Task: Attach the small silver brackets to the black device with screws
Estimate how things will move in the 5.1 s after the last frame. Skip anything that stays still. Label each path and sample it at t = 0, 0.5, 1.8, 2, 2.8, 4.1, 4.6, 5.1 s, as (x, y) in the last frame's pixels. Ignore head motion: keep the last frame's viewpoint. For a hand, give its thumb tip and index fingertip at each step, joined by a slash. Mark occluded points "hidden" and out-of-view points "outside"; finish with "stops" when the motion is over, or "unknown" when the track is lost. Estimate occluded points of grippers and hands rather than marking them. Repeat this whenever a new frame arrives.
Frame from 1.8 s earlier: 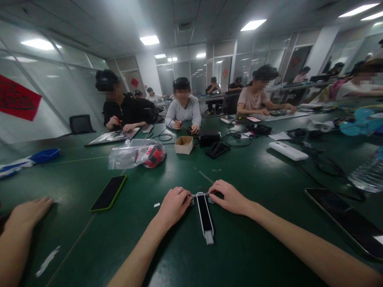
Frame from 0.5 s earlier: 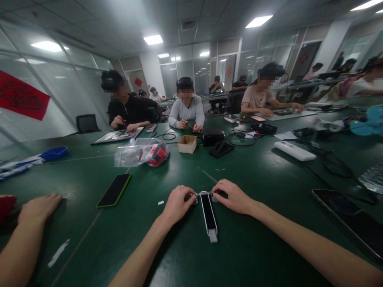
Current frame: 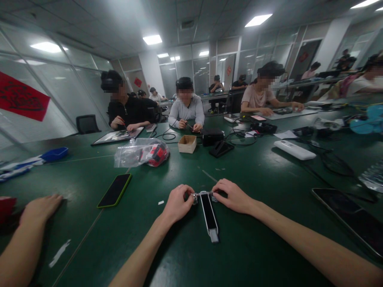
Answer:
black device with silver frame: (208, 214) (208, 214) (208, 214) (208, 214) (208, 214) (284, 161) (284, 164) (278, 161)
small silver bracket assembly: (204, 195) (204, 195) (203, 196) (203, 196) (203, 196) (271, 159) (270, 157) (268, 157)
left hand: (192, 196)/(194, 195) (190, 196)/(194, 196) (190, 197)/(194, 195) (191, 197)/(194, 197) (186, 193)/(189, 190) stops
right hand: (214, 194)/(212, 194) (214, 194)/(212, 194) (214, 194)/(212, 195) (214, 194)/(212, 195) (213, 189)/(214, 187) (276, 157)/(282, 157) (270, 153)/(269, 153) (271, 154)/(268, 155)

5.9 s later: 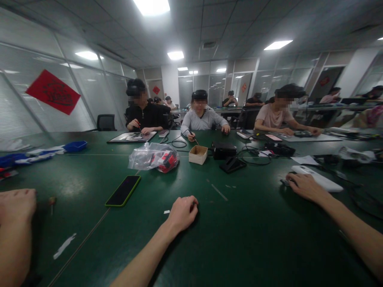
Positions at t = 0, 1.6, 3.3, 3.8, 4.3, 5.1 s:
black device with silver frame: (298, 188) (308, 192) (312, 194) stops
right hand: (289, 181)/(287, 180) (293, 176)/(291, 173) (308, 183)/(304, 184) unknown

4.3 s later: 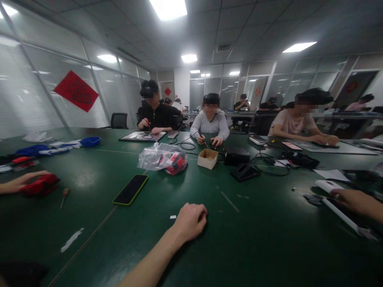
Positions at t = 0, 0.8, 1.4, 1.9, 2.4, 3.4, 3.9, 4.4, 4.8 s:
black device with silver frame: (344, 215) (344, 215) (344, 215) (344, 215) (335, 205) (336, 204) (336, 206) (336, 208) (337, 210)
right hand: (334, 198)/(331, 198) (336, 198)/(333, 200) (323, 188)/(320, 190) (314, 188)/(314, 189) (327, 204)/(337, 207) (328, 206)/(335, 207) unknown

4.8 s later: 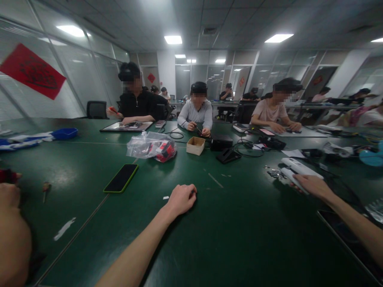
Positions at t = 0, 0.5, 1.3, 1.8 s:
black device with silver frame: (294, 179) (280, 174) (262, 182) (249, 187)
right hand: (294, 175)/(292, 186) (280, 172)/(281, 182) unknown

